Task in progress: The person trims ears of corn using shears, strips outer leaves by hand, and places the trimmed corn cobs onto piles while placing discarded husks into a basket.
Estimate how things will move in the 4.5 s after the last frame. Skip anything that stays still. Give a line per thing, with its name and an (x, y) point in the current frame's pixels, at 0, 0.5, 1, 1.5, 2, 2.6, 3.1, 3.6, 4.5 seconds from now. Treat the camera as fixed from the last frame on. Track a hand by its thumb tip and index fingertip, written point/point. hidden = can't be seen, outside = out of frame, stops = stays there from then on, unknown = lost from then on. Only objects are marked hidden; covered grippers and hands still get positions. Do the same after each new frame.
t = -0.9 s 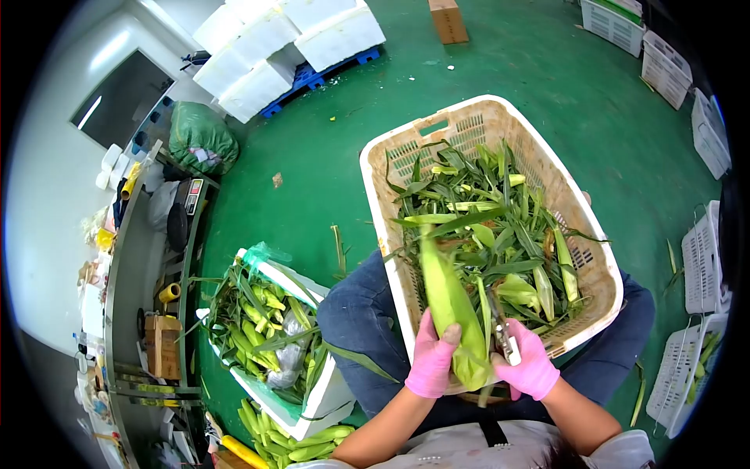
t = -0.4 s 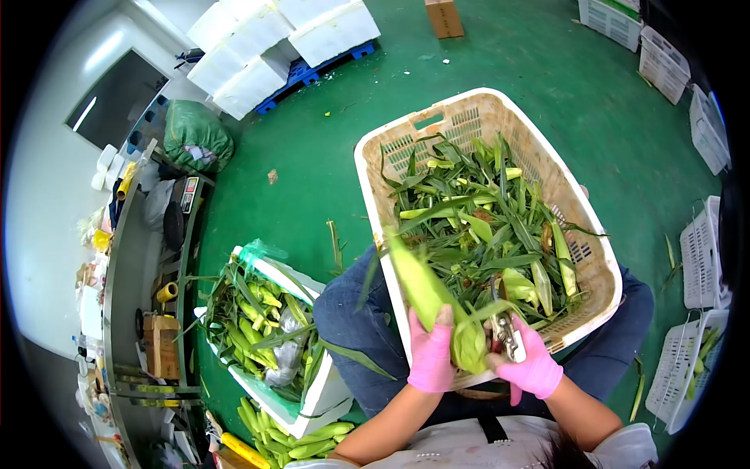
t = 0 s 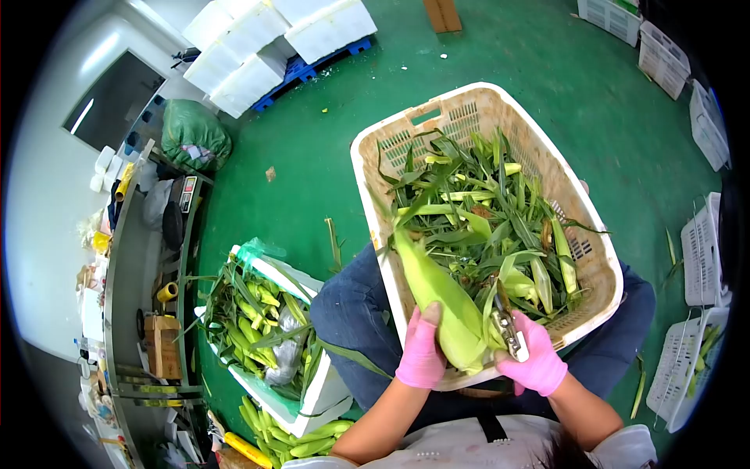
green ear of corn: (445, 307) (472, 331) (434, 327) (441, 355) (444, 379) hidden hidden hidden hidden
metal shears with white handles: (507, 328) (524, 342) (587, 267) (520, 338) (515, 341) (430, 376) (379, 344) (465, 332) (512, 318)
pale green corn husk: (492, 314) (502, 327) (555, 216) (522, 220) stops
green ear of corn: hidden hidden hidden hidden hidden (270, 388) (297, 366) (239, 343) (502, 315)
left hand: (435, 303)/(445, 288) (457, 315)/(491, 311) (451, 344)/(437, 307) (429, 374)/(465, 358) (421, 385)/(478, 382) outside (315, 380)/(307, 367) (256, 356)/(283, 322) (455, 331)/(459, 313)
right hand: (499, 358)/(495, 329) (506, 369)/(506, 335) (575, 283)/(595, 243) (521, 380)/(509, 315) (510, 375)/(508, 355) (425, 407)/(417, 385) (372, 362)/(370, 349) (449, 366)/(451, 320) (507, 333)/(507, 306)

